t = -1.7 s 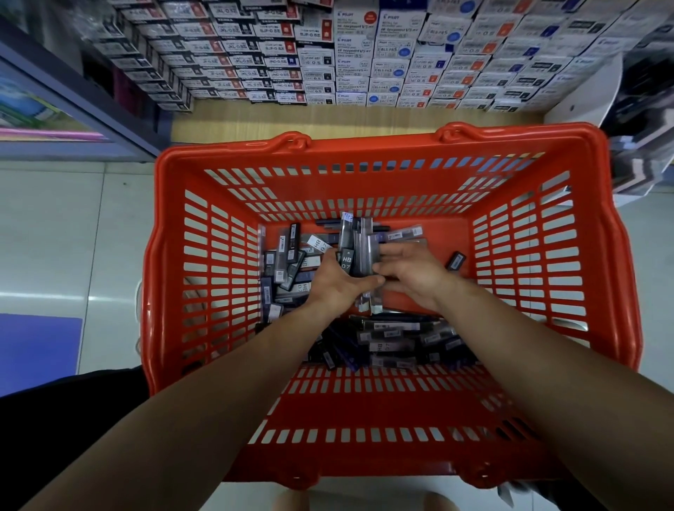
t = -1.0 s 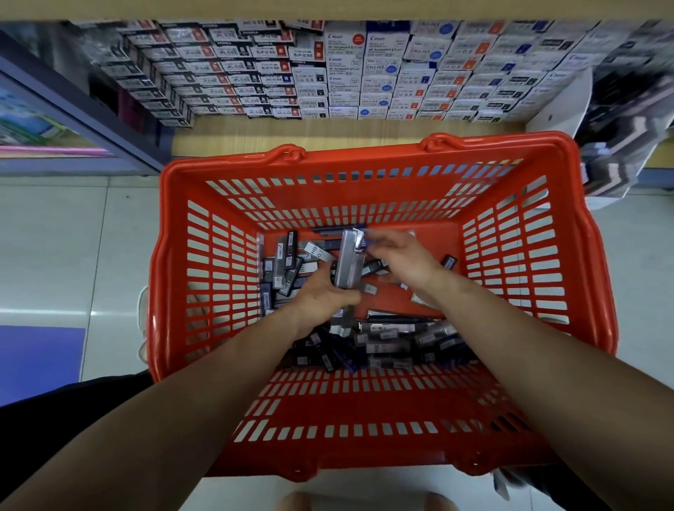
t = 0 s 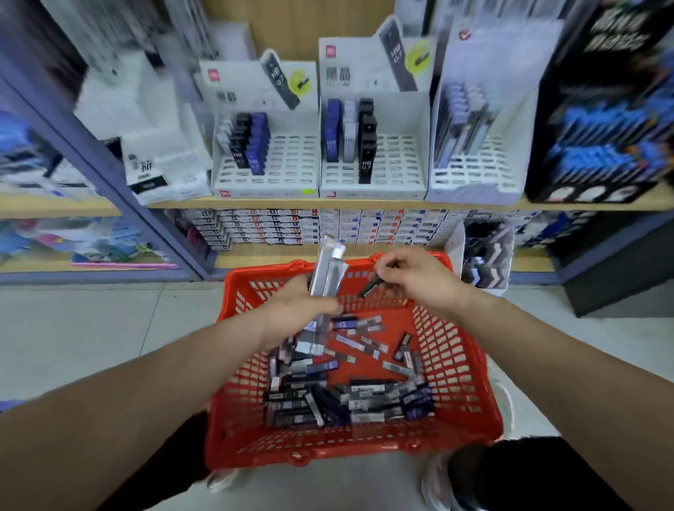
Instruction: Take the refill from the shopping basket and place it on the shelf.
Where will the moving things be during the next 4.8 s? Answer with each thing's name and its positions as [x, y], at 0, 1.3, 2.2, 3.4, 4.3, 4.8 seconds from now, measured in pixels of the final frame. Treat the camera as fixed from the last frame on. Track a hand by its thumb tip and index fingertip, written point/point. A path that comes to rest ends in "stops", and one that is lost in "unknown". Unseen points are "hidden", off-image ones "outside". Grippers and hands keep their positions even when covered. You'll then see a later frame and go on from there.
bunch of lead refill cases: [322, 295] [155, 208] [144, 194] [303, 160] [317, 163] [338, 171]
black lead refill case: [374, 284] [235, 150] [236, 163] hidden hidden hidden
long grey refill case: hidden hidden hidden [344, 161] [391, 198] [425, 191]
left hand: [344, 309]/[333, 293] [186, 213]/[178, 214] [181, 195]/[165, 191] [339, 172]/[320, 162] [346, 184]/[331, 180] [365, 196]/[350, 186]
right hand: [378, 271]/[375, 276] [245, 139]/[241, 130] [233, 153]/[230, 150] [366, 130]/[364, 134] [372, 200]/[367, 183] [417, 179]/[413, 136]

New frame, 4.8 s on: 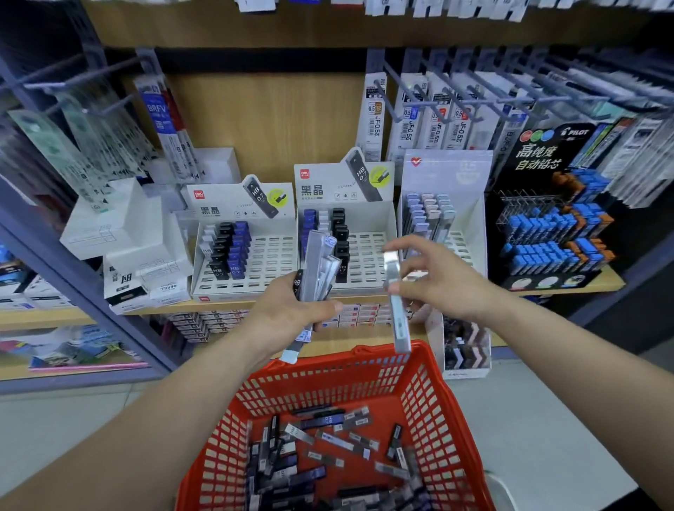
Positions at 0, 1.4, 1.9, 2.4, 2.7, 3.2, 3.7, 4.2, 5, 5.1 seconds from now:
bunch of lead refill cases: [314, 282] [347, 289] [343, 288] [330, 301] [315, 290] [312, 287] [306, 277] [326, 287] [339, 291] [336, 290]
long grey refill case: [397, 301] [447, 236] [446, 233] [444, 229] [444, 229] [444, 229] [444, 229] hidden hidden hidden
long pale blue refill case: hidden hidden hidden [345, 285] [354, 276] [356, 282] [340, 288] [404, 271] [424, 245] [420, 248]
left hand: [341, 305]/[326, 295] [376, 307]/[357, 304] [370, 309]/[345, 302] [368, 317]/[339, 310] [353, 305]/[329, 298] [358, 307]/[323, 296] [338, 286]/[318, 286] [349, 291]/[337, 294] [362, 297]/[350, 299] [360, 296]/[347, 298]
right hand: [389, 287]/[382, 248] [457, 221]/[454, 215] [407, 223]/[404, 221] [345, 250]/[362, 260] [363, 248]/[369, 254] [376, 258]/[369, 265] [361, 290]/[357, 285] [404, 271]/[400, 226] [436, 229]/[433, 222] [430, 236]/[428, 229]

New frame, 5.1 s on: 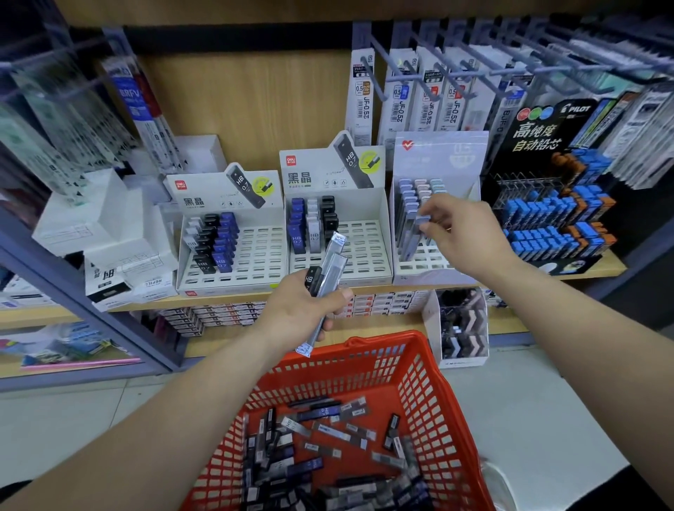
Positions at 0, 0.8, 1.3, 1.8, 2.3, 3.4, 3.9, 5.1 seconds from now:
bunch of lead refill cases: [325, 282] [330, 285] [326, 292] [318, 290] [328, 291] [322, 289] [287, 289] [133, 329]
long lilac refill case: hidden [339, 268] [363, 254] [381, 246] [426, 241] hidden hidden hidden
blue lead refill case: hidden hidden hidden [336, 288] [348, 293] [344, 291] [325, 286] [215, 261]
long clear refill case: hidden hidden hidden hidden hidden [324, 297] [288, 297] [141, 322]
left hand: [350, 288]/[337, 290] [357, 292]/[342, 292] [354, 292]/[344, 281] [342, 292]/[333, 286] [350, 297]/[342, 289] [344, 285]/[338, 281] [310, 287]/[304, 280] [157, 330]/[158, 326]
right hand: [424, 223]/[421, 216] [361, 239]/[356, 230] [378, 227]/[379, 229] [401, 236]/[410, 220] [445, 220]/[437, 215] [379, 241]/[377, 244] [341, 272]/[338, 271] [222, 249]/[223, 246]

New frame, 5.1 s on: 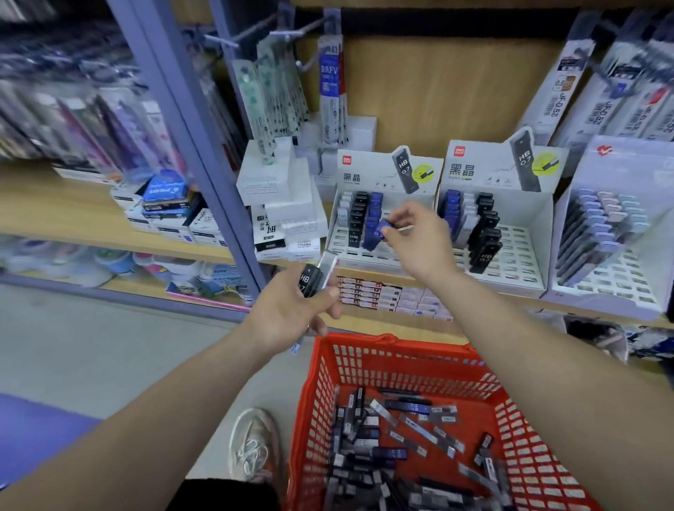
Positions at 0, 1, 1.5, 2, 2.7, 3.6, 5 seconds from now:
bunch of lead refill cases: [315, 280] [332, 272] [395, 273] [418, 259] [486, 269] [523, 282] [540, 276]
long clear refill case: [322, 276] [341, 263] [457, 273] [467, 277] [553, 311] [665, 223] hidden
left hand: [336, 286]/[333, 283] [354, 278]/[351, 276] [419, 282]/[418, 280] [444, 273]/[445, 263] [518, 282]/[506, 263] [543, 289]/[549, 275] [558, 297]/[572, 283]
right hand: [385, 225]/[389, 223] [376, 230]/[371, 234] [494, 261]/[497, 255] [495, 288]/[493, 277] [547, 312]/[538, 248] outside [564, 276]/[559, 262]

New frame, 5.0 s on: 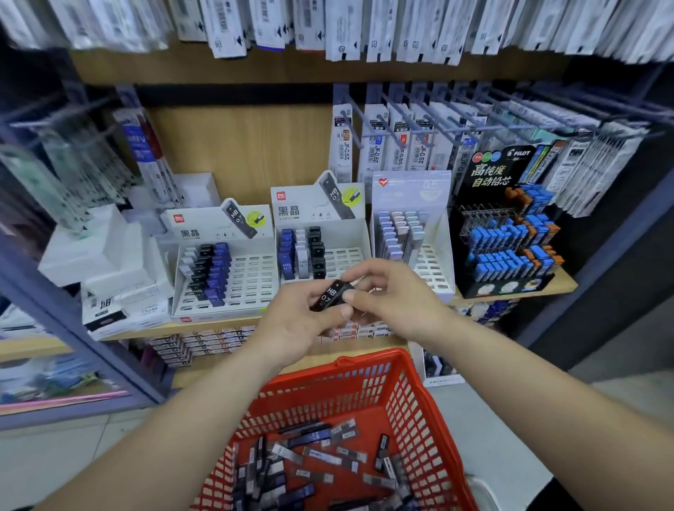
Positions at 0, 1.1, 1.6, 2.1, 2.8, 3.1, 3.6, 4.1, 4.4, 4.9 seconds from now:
black HB refill case: hidden [300, 297] [279, 299] [201, 287] [202, 297] stops
black HB 0.7 refill case: [331, 296] [271, 306] [225, 319] [140, 327] [155, 307] [202, 284] [244, 246] [244, 248] [245, 250] [244, 255]
left hand: [347, 309]/[355, 295] [290, 307]/[285, 304] [221, 318]/[230, 310] [125, 341]/[136, 328] [138, 318]/[137, 307] [187, 295]/[189, 289] [218, 303]/[210, 269] [216, 310]/[211, 271] [219, 309]/[213, 271] [224, 296]/[220, 271]
right hand: [345, 291]/[342, 281] [306, 284]/[300, 277] [286, 287]/[282, 274] [197, 281]/[191, 275] [166, 278]/[153, 276] [193, 278]/[188, 270] [240, 237]/[236, 237] [238, 237]/[236, 235] [240, 238]/[239, 238] [230, 245]/[233, 236]

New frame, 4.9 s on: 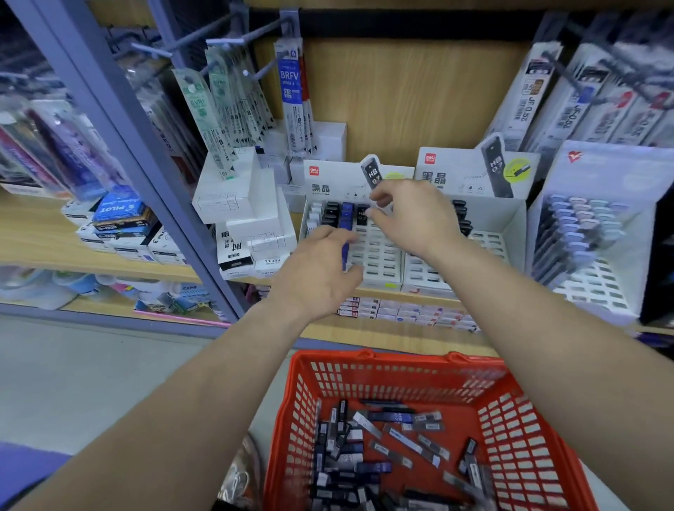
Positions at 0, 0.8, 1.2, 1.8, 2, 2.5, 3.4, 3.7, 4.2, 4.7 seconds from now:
handful of clear refill cases: hidden hidden hidden hidden [362, 510] [358, 459] [371, 461] [374, 465] [374, 461] [368, 461]
handful of mixed refill cases: hidden outside outside outside outside [407, 462] [390, 439] [388, 440] [380, 436] hidden
left hand: [359, 263]/[354, 233] [378, 508]/[368, 452] outside/[360, 470] outside/[349, 478] outside/[355, 485] [376, 450]/[365, 443] [394, 451]/[376, 438] [396, 448]/[373, 436] [392, 442]/[369, 438] [380, 439]/[353, 435]
right hand: [370, 207]/[371, 196] outside/[437, 457] outside/[423, 480] outside outside [397, 472]/[399, 454] [393, 457]/[395, 440] [388, 464]/[390, 445] [388, 458]/[385, 436] [400, 459]/[398, 444]

